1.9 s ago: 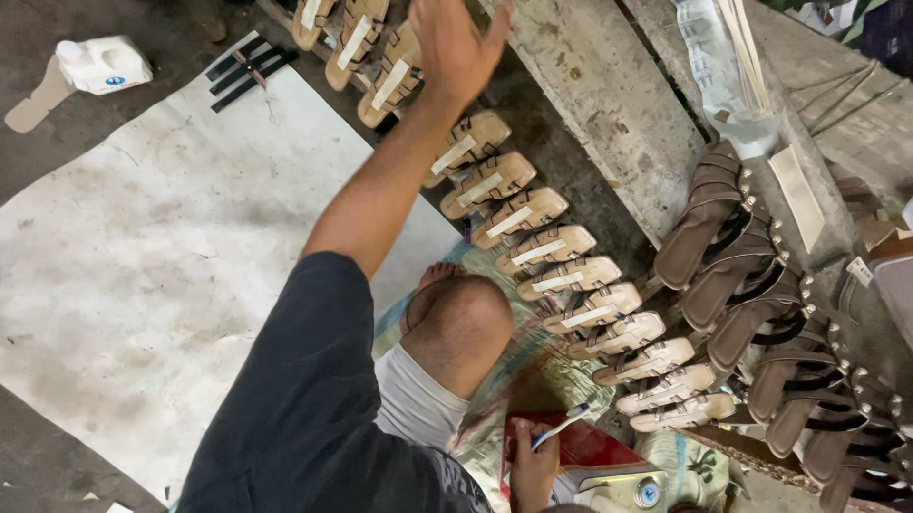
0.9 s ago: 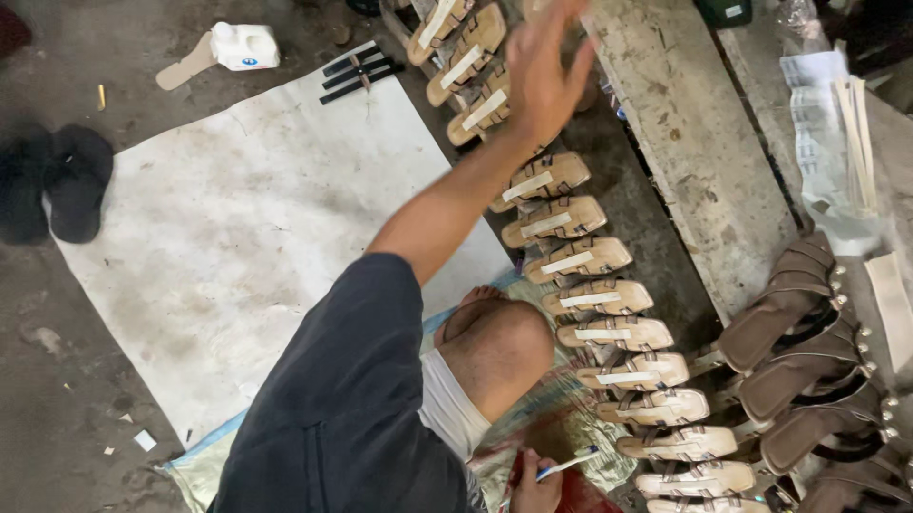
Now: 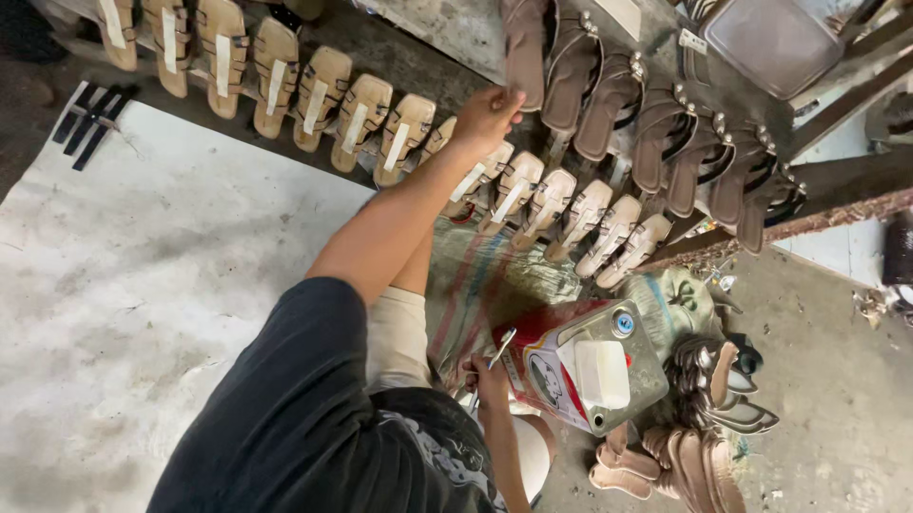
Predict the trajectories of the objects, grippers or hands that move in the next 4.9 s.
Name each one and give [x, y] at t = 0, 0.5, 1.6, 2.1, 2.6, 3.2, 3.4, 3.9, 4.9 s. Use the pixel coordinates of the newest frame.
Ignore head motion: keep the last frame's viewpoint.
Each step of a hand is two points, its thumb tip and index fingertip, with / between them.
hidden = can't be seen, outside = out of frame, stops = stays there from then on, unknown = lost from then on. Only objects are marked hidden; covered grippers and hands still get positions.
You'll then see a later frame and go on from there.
blue and white toothbrush: [496, 356] [570, 406] hidden [654, 431] [549, 422] [556, 423] [551, 444] [560, 438] [557, 448]
brown studded strap sandal: [525, 43] [565, 316] [528, 394] [533, 346] [549, 348] [543, 352] [547, 355] [548, 383] [542, 413]
left hand: [544, 76]/[539, 92] [492, 397]/[491, 410] [501, 395]/[503, 341] [509, 381]/[503, 308] [526, 413]/[538, 383] [521, 413]/[536, 406] [525, 425]/[538, 403] [527, 450]/[554, 402] [532, 467]/[551, 376]
right hand: [472, 344]/[471, 350] [547, 408]/[539, 387] [649, 397]/[652, 392] [666, 443]/[663, 436] [555, 442]/[557, 429] [557, 431]/[566, 427] [556, 443]/[562, 437] [561, 441]/[568, 436] [560, 451]/[565, 444]

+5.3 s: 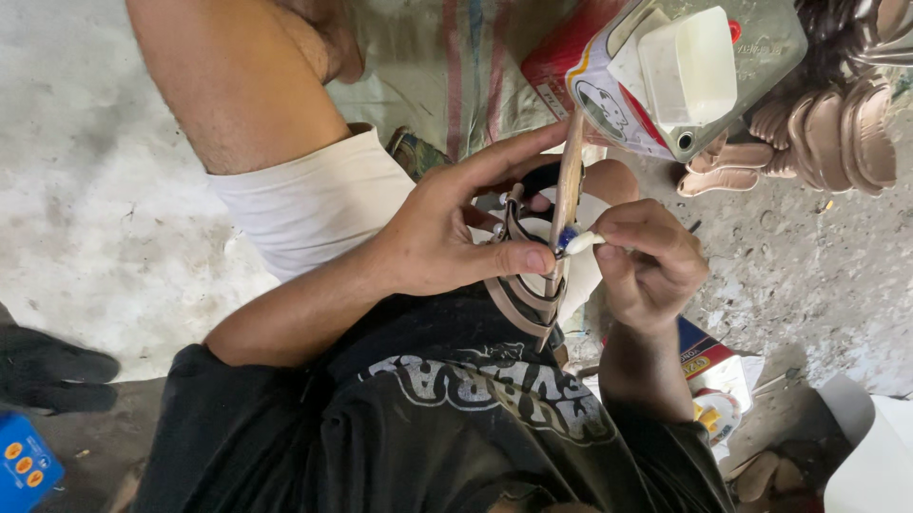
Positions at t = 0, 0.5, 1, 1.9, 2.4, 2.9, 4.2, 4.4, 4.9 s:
blue and white toothbrush: [595, 239] [620, 218] [600, 246] [587, 200] [648, 187] [697, 178] [595, 254] [603, 233] [608, 194]
brown studded strap sandal: [549, 235] [551, 229] [538, 235] [508, 232] [513, 228] [513, 217] [539, 233] [544, 252] [518, 283]
left hand: [543, 272]/[551, 125] [540, 206]/[569, 129] [527, 187]/[554, 113] [476, 131]/[524, 120] [484, 156]/[532, 167] [502, 183]/[499, 106] [539, 231]/[525, 137] [541, 248]/[538, 150] [507, 270]/[526, 175]
right hand: [600, 240]/[610, 229] [621, 226]/[635, 215] [611, 241]/[618, 231] [608, 218]/[614, 205] [742, 85]/[735, 67] [705, 191]/[703, 175] [606, 255]/[611, 245] [599, 239]/[608, 229] [625, 204]/[631, 191]

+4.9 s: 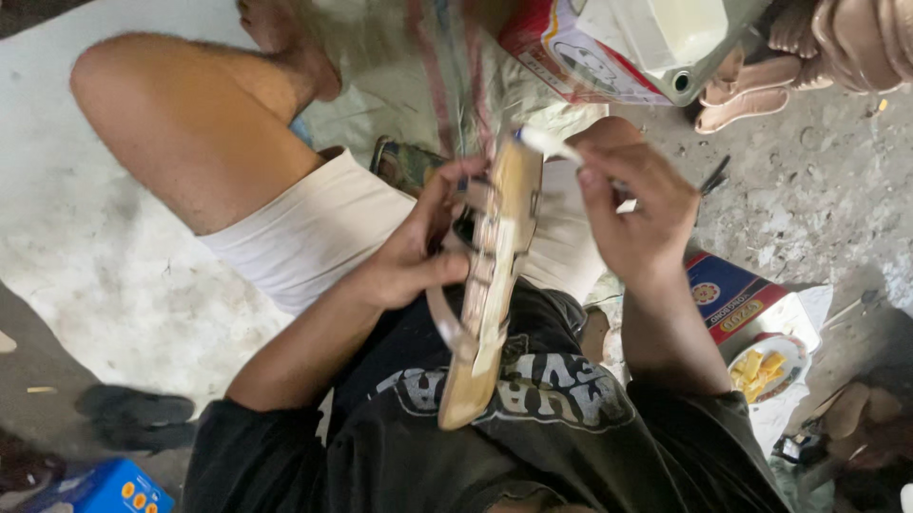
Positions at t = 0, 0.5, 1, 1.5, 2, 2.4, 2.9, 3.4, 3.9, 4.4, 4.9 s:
blue and white toothbrush: [573, 155] [587, 180] [601, 205] [558, 224] [567, 253] [570, 235] [576, 247] [577, 309] [652, 187] [681, 140] [704, 103]
brown studded strap sandal: [489, 271] [489, 226] [487, 177] [481, 177] [461, 163] [481, 179] [476, 176] [474, 152] [521, 147] [464, 160] [466, 161]
left hand: [467, 263]/[481, 156] [451, 234]/[450, 140] [483, 235]/[424, 89] [486, 240]/[419, 96] [479, 209]/[386, 89] [492, 234]/[413, 96] [484, 216]/[403, 94] [456, 165]/[404, 84] [522, 189]/[495, 112] [488, 200]/[443, 114] [471, 193]/[452, 170]

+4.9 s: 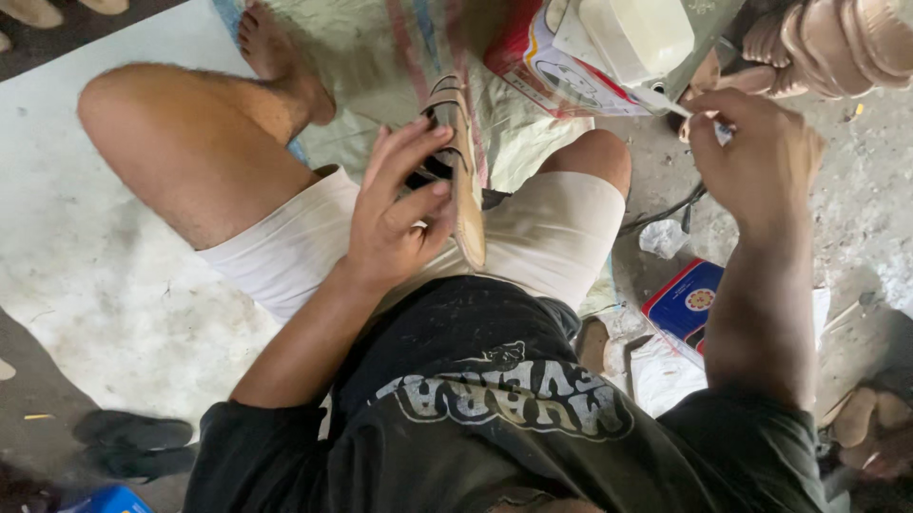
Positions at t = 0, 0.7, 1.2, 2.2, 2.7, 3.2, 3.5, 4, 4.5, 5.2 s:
blue and white toothbrush: [682, 111] [529, 231] [535, 240] [555, 172] [530, 208] [533, 202] [523, 231] [689, 24] [676, 126] [536, 249]
brown studded strap sandal: [455, 171] [465, 169] [466, 175] [463, 236] [454, 224] [455, 217] [447, 199] [461, 234] [439, 184] [458, 187]
left hand: [462, 203]/[442, 179] [476, 212]/[470, 200] [479, 219]/[462, 158] [468, 214]/[484, 116] [455, 197]/[468, 100] [451, 193]/[458, 102] [446, 191]/[437, 100] [403, 200]/[450, 156] [422, 213]/[402, 113] [472, 261]/[432, 122]
right hand: [703, 124]/[693, 114] [537, 235]/[536, 223] [544, 237]/[546, 229] [562, 174]/[566, 163] [540, 200]/[545, 195] [540, 203]/[544, 197] [532, 235]/[533, 225] [705, 31]/[695, 13] [693, 137]/[686, 126] [544, 243]/[548, 236]

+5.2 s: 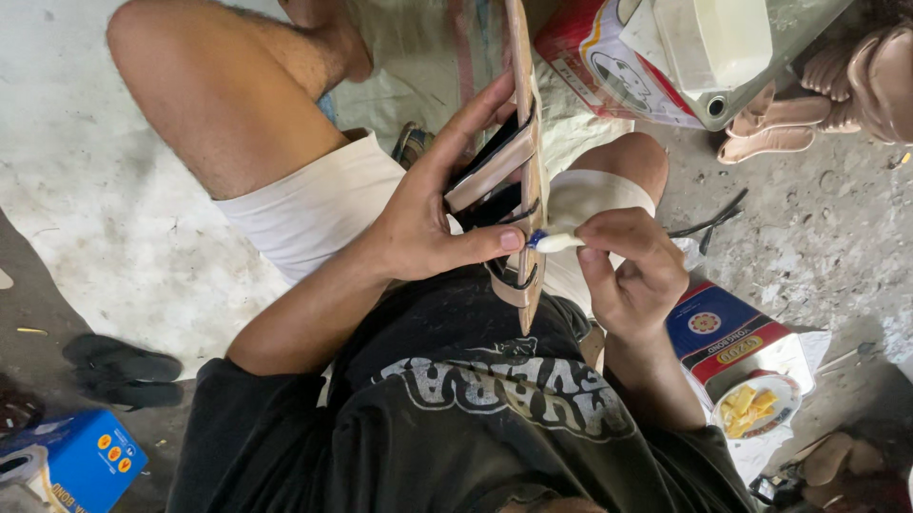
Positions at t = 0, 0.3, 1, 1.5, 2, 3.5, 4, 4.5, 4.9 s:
blue and white toothbrush: [576, 241] [571, 247] [574, 264] [587, 273] [698, 88] outside outside outside outside
brown studded strap sandal: [514, 164] [516, 167] [527, 184] [527, 190] [479, 63] hidden hidden hidden hidden
left hand: [516, 243]/[497, 91] [518, 241]/[495, 94] [527, 238]/[508, 90] [529, 215]/[498, 85] [499, 190]/[453, 5] outside unknown
right hand: [586, 236]/[593, 230] [582, 240]/[589, 239] [580, 257]/[585, 251] [588, 269]/[597, 262] [648, 166]/[628, 104] outside outside [459, 20]/[477, 11] outside

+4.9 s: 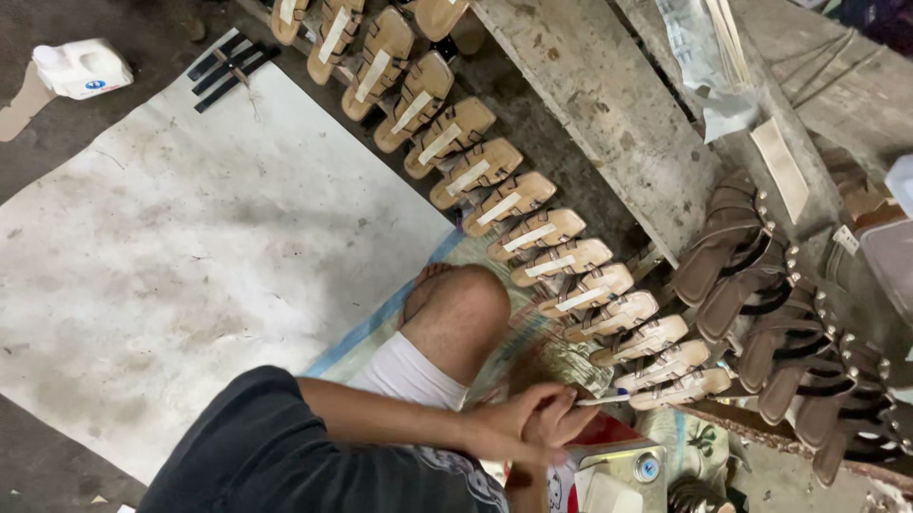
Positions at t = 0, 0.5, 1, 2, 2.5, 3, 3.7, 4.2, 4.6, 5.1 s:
blue and white toothbrush: [588, 402] [554, 432] [559, 450] outside outside outside outside outside outside outside
brown studded strap sandal: [716, 239] [716, 239] [717, 230] [576, 512] outside [543, 508] outside [528, 499] outside [557, 511]
left hand: [559, 446]/[556, 374] [652, 260]/[645, 274] [676, 299]/[662, 284] outside/[541, 496] outside/[542, 509] [536, 456]/[534, 424] [490, 501]/[500, 466] outside/[528, 451] outside outside
right hand: [557, 386]/[568, 378] [537, 428]/[530, 427] [541, 441]/[530, 454] outside outside outside outside outside outside outside

